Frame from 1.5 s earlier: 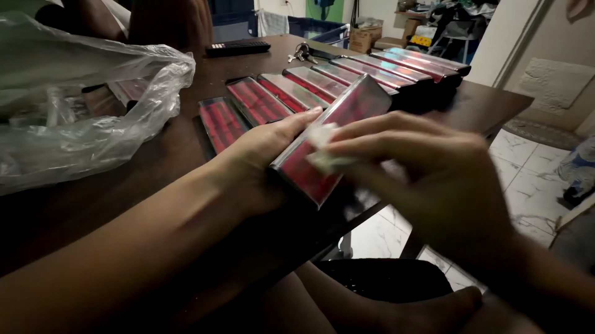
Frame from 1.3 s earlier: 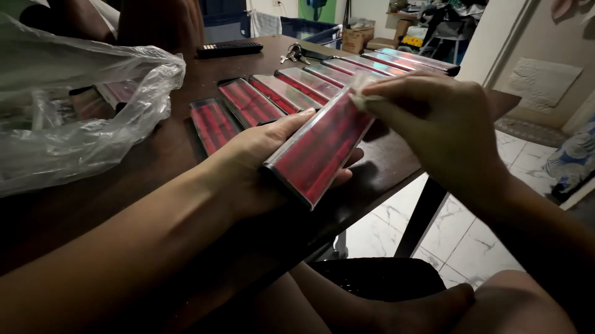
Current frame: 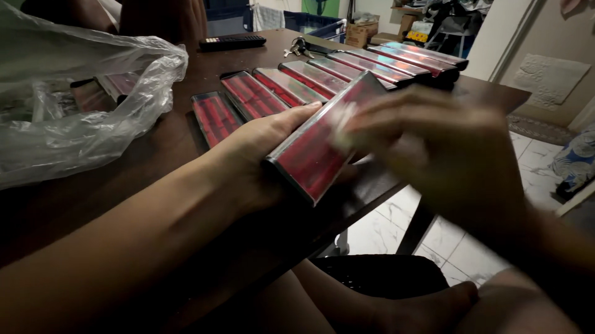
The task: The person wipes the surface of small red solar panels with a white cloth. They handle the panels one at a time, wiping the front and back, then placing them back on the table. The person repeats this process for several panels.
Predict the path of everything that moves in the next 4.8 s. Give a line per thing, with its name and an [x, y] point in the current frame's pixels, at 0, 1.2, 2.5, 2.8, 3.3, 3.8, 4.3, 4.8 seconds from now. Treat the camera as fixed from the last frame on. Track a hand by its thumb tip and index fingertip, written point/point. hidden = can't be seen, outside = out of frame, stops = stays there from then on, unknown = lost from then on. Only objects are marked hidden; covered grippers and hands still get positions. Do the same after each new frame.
crumpled white cloth: [344, 128] [362, 88] [338, 125] [322, 123] [327, 119] [334, 107] [330, 102] [318, 107]
right hand: [354, 148]/[353, 139] [357, 93]/[353, 87] [348, 138]/[349, 132] [335, 131]/[335, 126] [342, 125]/[341, 122] [342, 116]/[341, 109] [346, 120]/[342, 111] [339, 121]/[339, 115]

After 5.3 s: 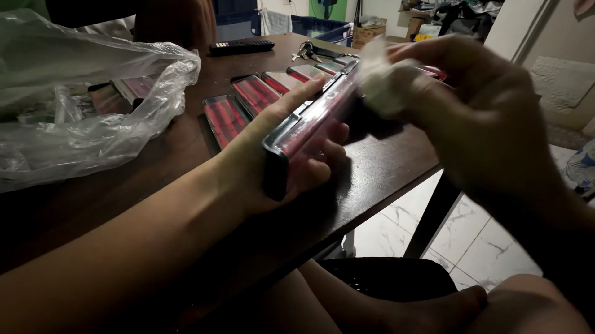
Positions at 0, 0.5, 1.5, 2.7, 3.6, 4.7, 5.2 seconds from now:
red case with clear lid: [311, 125] [326, 121] [224, 131] [232, 116] stops
red case with clear lid: [135, 88] [135, 88] [135, 88] [95, 94] [93, 98] [313, 86] [340, 121]
crumpled white cloth: [383, 82] [380, 108] [288, 162] [96, 81] hidden [348, 47] [323, 116]
left hand: [316, 77]/[345, 107] [320, 76]/[348, 107] [199, 121]/[210, 135] [74, 83]/[70, 92] [81, 106]/[88, 107] [277, 83]/[316, 86] [312, 104]/[351, 113]
right hand: [397, 81]/[385, 68] [386, 113]/[385, 104] [244, 131]/[269, 165] [63, 70]/[87, 66] [84, 87]/[136, 68] [325, 63]/[333, 45] [360, 151]/[346, 125]

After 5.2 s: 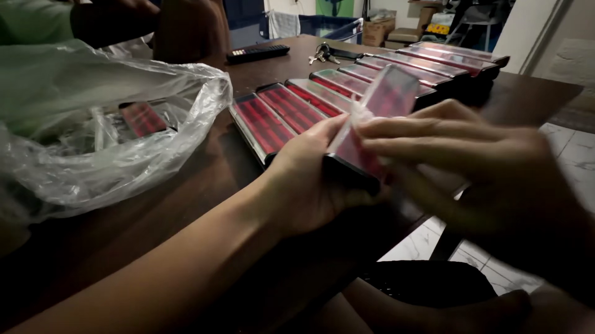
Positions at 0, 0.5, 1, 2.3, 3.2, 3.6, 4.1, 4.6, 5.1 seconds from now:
red case with clear lid: [374, 128] [379, 136] [385, 136] [391, 136] [390, 121] [390, 119] [382, 116] [378, 128] [410, 139]
crumpled white cloth: [364, 125] [387, 123] [398, 72] [444, 82] [442, 73] [440, 65] [430, 73] [416, 82] [469, 75]
left hand: [349, 114]/[388, 120] [359, 121]/[392, 129] [363, 114]/[397, 132] [369, 118]/[396, 122] [395, 133]/[406, 138] [398, 127]/[403, 138] [386, 114]/[402, 130] [376, 117]/[394, 142] [365, 106]/[407, 124]
right hand: [404, 159]/[388, 134] [406, 139]/[396, 119] [419, 102]/[412, 96] [416, 106]/[401, 103] [418, 78]/[391, 94] [413, 78]/[393, 97] [399, 91]/[379, 120] [394, 102]/[376, 122] [444, 116]/[428, 105]

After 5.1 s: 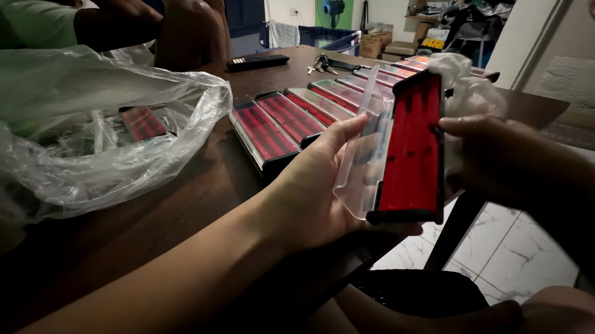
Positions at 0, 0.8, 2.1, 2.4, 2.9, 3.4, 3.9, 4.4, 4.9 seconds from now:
red case with clear lid: [409, 148] [403, 153] [422, 156] [427, 155] [430, 152] [428, 157] [414, 143] [420, 152] [417, 152]
crumpled white cloth: [467, 88] [386, 96] [395, 147] [405, 75] [398, 65] [392, 83] [426, 99] [422, 77] [469, 50]
left hand: [367, 115]/[407, 133] [367, 124]/[397, 139] [372, 122]/[414, 155] [380, 116]/[415, 147] [376, 113]/[410, 144] [384, 117]/[415, 144] [381, 113]/[390, 124] [392, 115]/[386, 131] [386, 114]/[387, 135]
right hand: [443, 126]/[426, 116] [387, 82]/[389, 92] [394, 159]/[399, 133] [400, 99]/[408, 87] [393, 89]/[395, 70] [394, 112]/[396, 81] [430, 125]/[426, 115] [416, 81]/[422, 73] [484, 58]/[477, 38]

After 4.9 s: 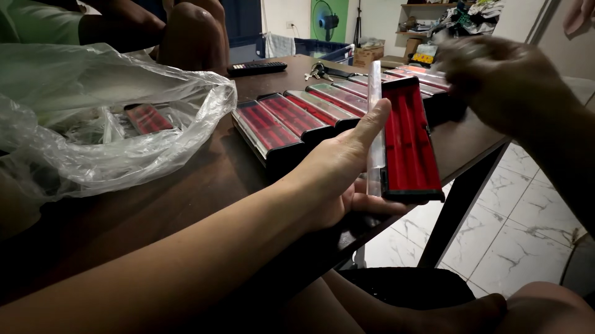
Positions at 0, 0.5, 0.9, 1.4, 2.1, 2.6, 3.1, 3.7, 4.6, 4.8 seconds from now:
red case with clear lid: [407, 139] [407, 135] [394, 126] [393, 124] [397, 125] [393, 122] [399, 126] [394, 125] [397, 130] [402, 132]
crumpled white cloth: [453, 54] [443, 66] [407, 89] [408, 96] [418, 113] [426, 146] [428, 119] [424, 130] [428, 118] [429, 98]
left hand: [380, 103]/[382, 127] [369, 98]/[377, 129] [346, 94]/[376, 120] [347, 93]/[381, 115] [350, 91]/[388, 116] [345, 90]/[384, 118] [349, 91]/[392, 121] [352, 92]/[393, 123] [359, 95]/[393, 126] [366, 101]/[385, 134]
right hand: [465, 60]/[460, 43] [441, 81]/[439, 59] [428, 107]/[422, 95] [431, 120]/[423, 105] [443, 117]/[437, 109] [441, 160]/[435, 154] [444, 148]/[434, 130] [448, 169]/[432, 130] [441, 143]/[437, 107] [448, 127]/[437, 91]

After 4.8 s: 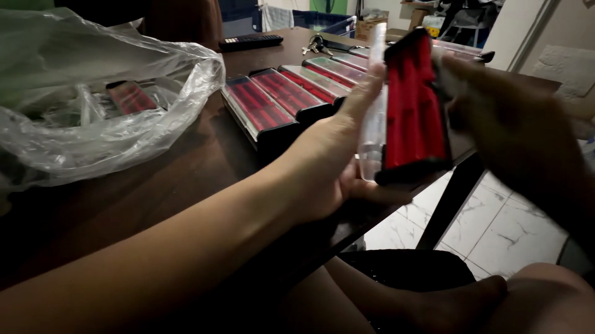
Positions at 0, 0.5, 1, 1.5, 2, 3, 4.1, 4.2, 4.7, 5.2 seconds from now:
red case with clear lid: [412, 108] [417, 110] [427, 131] [427, 146] [429, 144] [422, 137] [420, 148] [418, 148] [417, 138] [421, 143]
crumpled white cloth: [443, 70] [446, 59] [453, 52] [435, 111] [436, 90] [421, 104] [423, 112] [424, 116] [406, 162] [434, 104]
left hand: [372, 71]/[392, 111] [385, 76]/[394, 103] [410, 88]/[409, 113] [414, 94]/[412, 118] [414, 92]/[413, 121] [406, 88]/[413, 112] [404, 94]/[402, 132] [406, 92]/[403, 133] [401, 88]/[407, 131] [403, 87]/[402, 132]
right hand: [463, 102]/[453, 61] [461, 95]/[446, 64] [459, 64]/[459, 57] [454, 122]/[443, 118] [443, 98]/[439, 87] [428, 97]/[424, 89] [418, 110]/[431, 108] [417, 121]/[429, 113] [437, 164]/[441, 153] [437, 125]/[447, 110]

